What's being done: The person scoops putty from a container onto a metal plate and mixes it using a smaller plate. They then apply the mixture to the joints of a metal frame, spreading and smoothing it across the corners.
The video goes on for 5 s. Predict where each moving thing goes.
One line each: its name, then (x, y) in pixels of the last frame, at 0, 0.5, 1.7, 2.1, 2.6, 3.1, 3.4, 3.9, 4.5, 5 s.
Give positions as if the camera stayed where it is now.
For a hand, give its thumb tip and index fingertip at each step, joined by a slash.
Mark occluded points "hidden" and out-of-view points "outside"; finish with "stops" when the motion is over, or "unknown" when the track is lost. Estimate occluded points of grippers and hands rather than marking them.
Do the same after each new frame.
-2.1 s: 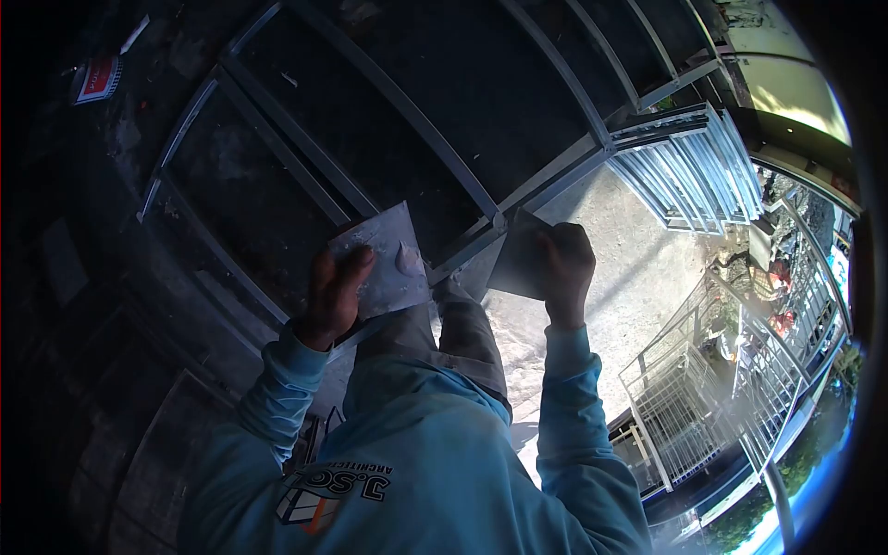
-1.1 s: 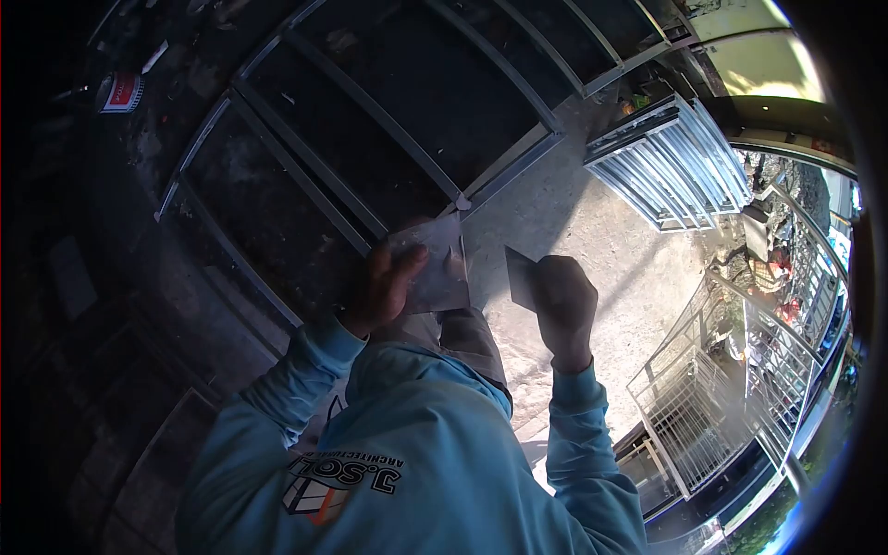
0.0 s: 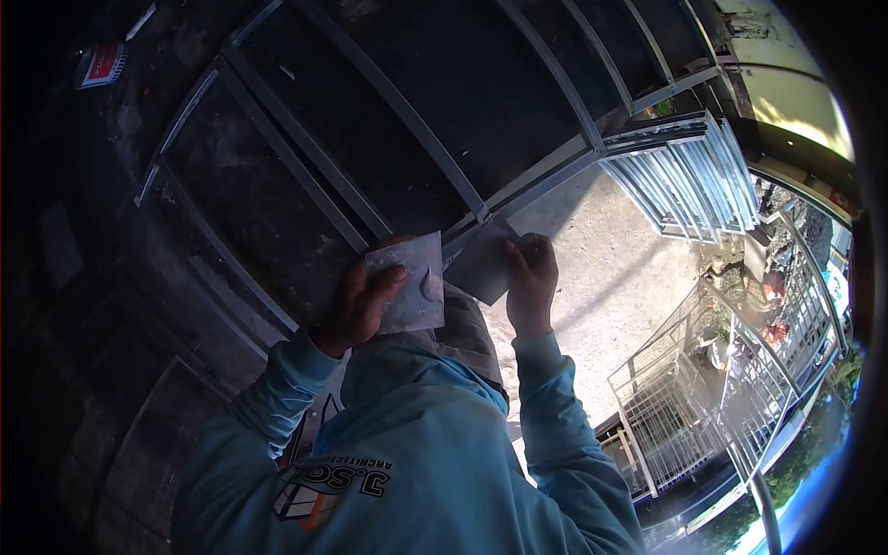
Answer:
metal plate with a blob of pink putty: (409, 283) (411, 286) (405, 255) (487, 332) (540, 289) (557, 267) (500, 167) (509, 165) (546, 176) (557, 210)
metal scraper plate with dark grip: (481, 261) (491, 291) (487, 259) (545, 334) (595, 312) (624, 230) (601, 202) (598, 190) (613, 200) (616, 198)
left hand: (397, 269)/(410, 239) (397, 267)/(409, 235) (388, 236)/(406, 204) (487, 318)/(497, 285) (536, 283)/(538, 238) (558, 272)/(563, 244) (494, 153)/(495, 133) (505, 149)/(505, 131) (535, 176)/(542, 143) (555, 202)/(556, 176)
right hand: (506, 246)/(516, 243) (511, 270)/(520, 264) (510, 240)/(519, 242) (540, 308)/(544, 297) (609, 323)/(611, 317) (632, 230)/(637, 222) (615, 188)/(621, 184) (610, 170)/(617, 173) (622, 215)/(630, 207) (624, 196)/(629, 191)

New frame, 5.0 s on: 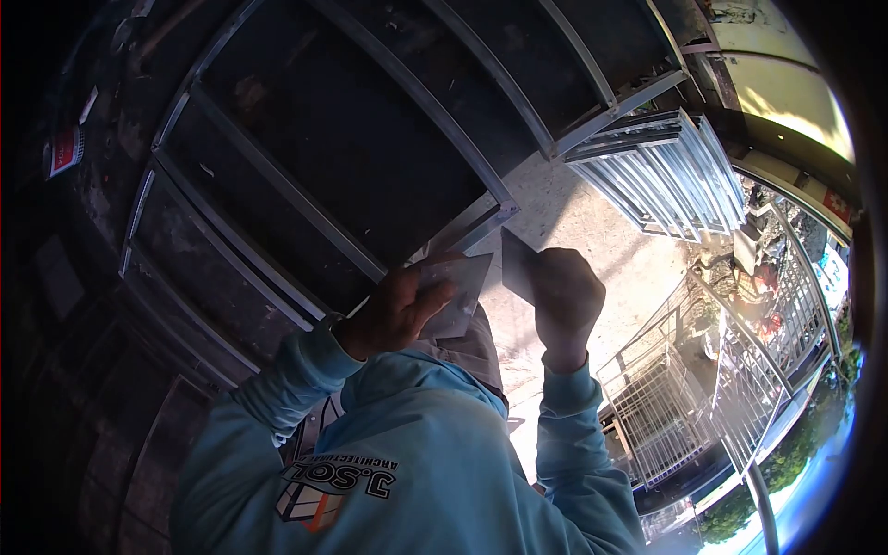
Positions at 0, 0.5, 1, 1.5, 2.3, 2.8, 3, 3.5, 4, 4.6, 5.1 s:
metal plate with a blob of pink putty: (451, 293) (391, 249) (405, 253) (454, 303) (486, 252) (568, 312) (512, 273) (478, 218) (486, 219) (484, 222) (468, 196)
metal scraper plate with dark grip: (523, 268) (521, 254) (520, 252) (505, 313) (570, 276) (623, 241) (574, 202) (578, 198) (580, 217) (588, 223) (631, 172)
left hand: (446, 288)/(455, 252) (381, 237)/(392, 216) (392, 242)/(403, 223) (458, 276)/(481, 257) (475, 235)/(487, 200) (563, 307)/(569, 266) (501, 264)/(504, 222) (464, 204)/(465, 176) (476, 202)/(480, 178) (475, 204)/(477, 179) (452, 173)/(463, 148)
right hand: (534, 264)/(539, 259) (540, 234)/(544, 228) (542, 230)/(548, 226) (505, 288)/(513, 274) (585, 302)/(580, 284) (632, 236)/(630, 217) (596, 183)/(586, 178) (594, 177)/(587, 174) (599, 197)/(592, 193) (604, 197)/(599, 195) (632, 131)/(623, 139)

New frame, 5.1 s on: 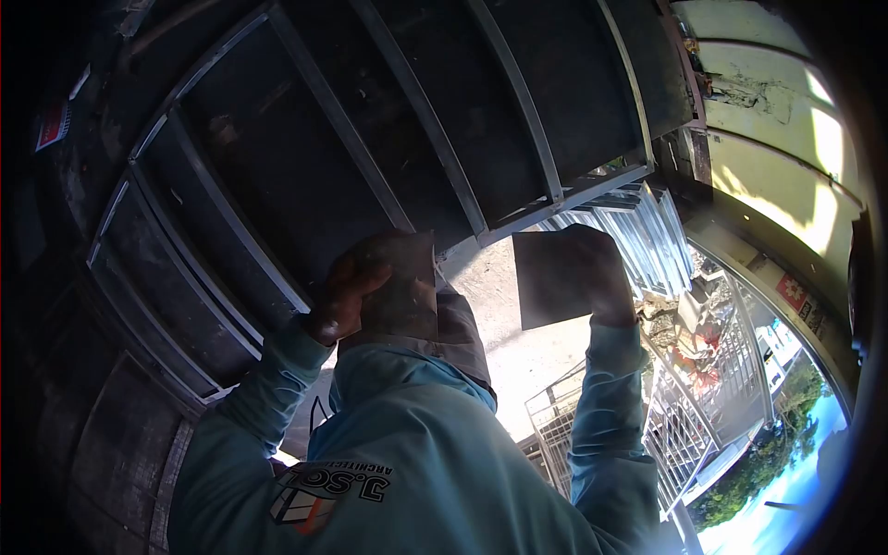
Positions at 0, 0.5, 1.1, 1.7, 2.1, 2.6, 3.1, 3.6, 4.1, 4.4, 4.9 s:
metal plate with a blob of pink putty: (397, 284) (374, 280) (487, 366) (449, 402) (456, 377) (525, 309) (534, 307) (497, 290) (490, 267) (495, 272) (475, 288)
metal scraper plate with dark grip: (552, 277) (531, 230) (535, 358) (475, 298) (507, 317) (587, 329) (577, 316) (555, 245) (553, 238) (586, 248) (607, 218)
left hand: (385, 267)/(403, 234) (354, 269)/(372, 225) (505, 361)/(523, 324) (431, 393)/(451, 365) (444, 363)/(459, 333) (511, 298)/(523, 267) (519, 310)/(531, 281) (492, 288)/(500, 251) (483, 256)/(487, 227) (492, 260)/(496, 230) (456, 273)/(466, 237)
right hand: (564, 241)/(555, 243) (516, 183)/(516, 188) (531, 388)/(533, 377) (483, 287)/(487, 282) (510, 306)/(518, 299) (589, 324)/(590, 317) (585, 337)/(583, 326) (577, 222)/(565, 219) (568, 218)/(565, 217) (602, 225)/(595, 225) (584, 194)/(582, 188)

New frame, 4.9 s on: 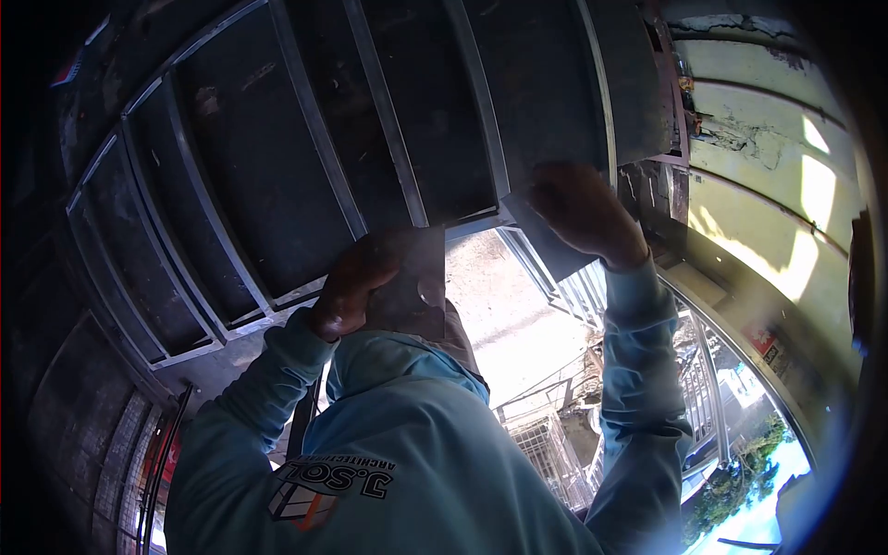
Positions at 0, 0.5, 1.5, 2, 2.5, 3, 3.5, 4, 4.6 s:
metal plate with a blob of pink putty: (409, 283) (387, 302) (420, 259) (448, 248) (589, 285) (592, 332) (569, 188) (572, 186) (602, 232)
metal scraper plate with dark grip: (555, 230) (524, 207) (563, 213) (597, 223) (637, 314) (653, 303) (595, 228) (595, 224) (625, 272)
left hand: (391, 264)/(410, 232) (367, 292)/(376, 261) (406, 231)/(433, 217) (437, 213)/(462, 211) (584, 269)/(583, 234) (584, 331)/(591, 306) (571, 177)/(563, 150) (573, 171)/(567, 152) (604, 209)/(604, 195)
right hand: (534, 203)/(534, 198) (492, 192)/(489, 181) (562, 172)/(553, 173) (606, 225)/(602, 199) (638, 336)/(650, 325) (651, 321)/(661, 312) (613, 219)/(607, 212) (610, 214)/(606, 210) (626, 271)/(628, 259)

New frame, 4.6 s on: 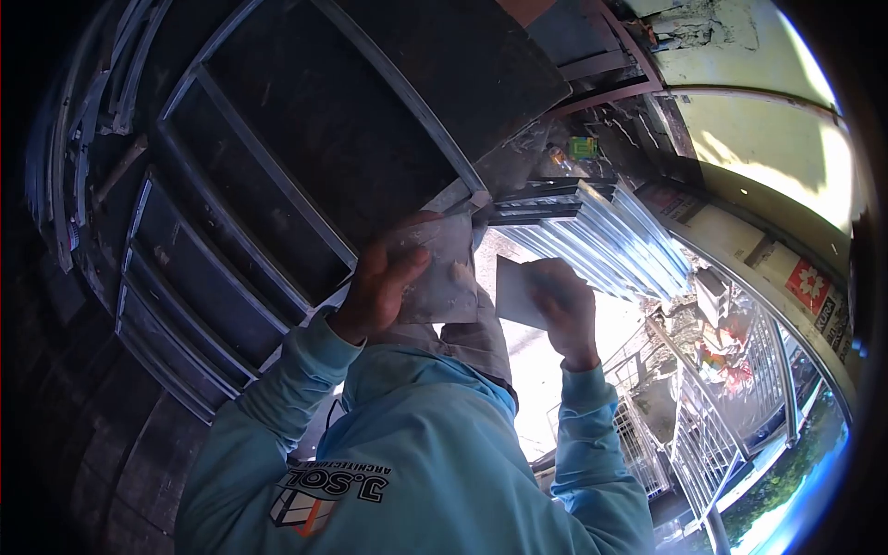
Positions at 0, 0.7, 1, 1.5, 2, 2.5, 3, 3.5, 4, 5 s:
metal plate with a blob of pink putty: (436, 271) (415, 283) (396, 261) (391, 258) (444, 280) (460, 265) (426, 282) (371, 236) (375, 234) (391, 228)
metal scraper plate with dark grip: (526, 291) (505, 253) (489, 239) (486, 235) (511, 302) (516, 280) (503, 263) (502, 241) (504, 243) (475, 216)
left hand: (419, 247)/(438, 219) (415, 276)/(427, 246) (387, 248)/(402, 221) (384, 244)/(395, 218) (436, 247)/(461, 229) (452, 255)/(461, 223) (431, 279)/(441, 251) (362, 219)/(367, 194) (364, 215)/(367, 192) (382, 204)/(375, 176)
right hand: (529, 289)/(528, 272) (518, 240)/(527, 216) (501, 224)/(508, 205) (505, 218)/(514, 198) (507, 282)/(511, 262) (517, 305)/(519, 295) (521, 239)/(525, 223) (502, 210)/(491, 202) (510, 211)/(504, 203) (488, 199)/(496, 202)

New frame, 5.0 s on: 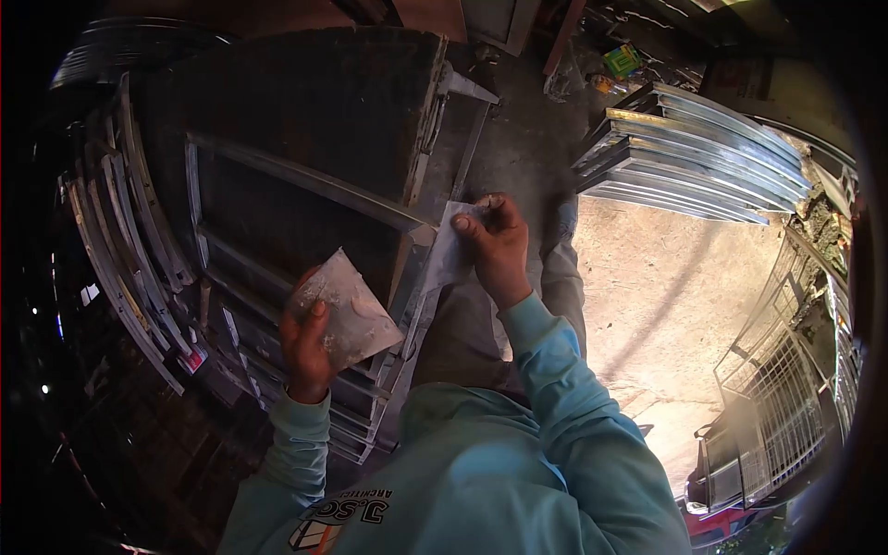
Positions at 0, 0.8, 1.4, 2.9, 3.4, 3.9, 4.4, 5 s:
metal plate with a blob of pink putty: (347, 311) (358, 330) (352, 328) (219, 357) (217, 274) (234, 242) stops
metal scraper plate with dark grip: (452, 244) (484, 273) (479, 311) (149, 351) (141, 156) (191, 105) (196, 114) (197, 99)
left hand: (316, 303)/(318, 269) (332, 321)/(350, 279) (323, 319)/(339, 277) (203, 358)/(205, 317) (209, 278)/(212, 257) (230, 249)/(240, 244) (239, 248)/(242, 238) (231, 251)/(241, 236)
right hand: (457, 218)/(477, 212) (495, 238)/(508, 228) (487, 287)/(506, 275) (143, 331)/(132, 334) (128, 154)/(123, 139) (180, 110)/(178, 95) (182, 118)/(184, 97) (186, 108)/(185, 89)

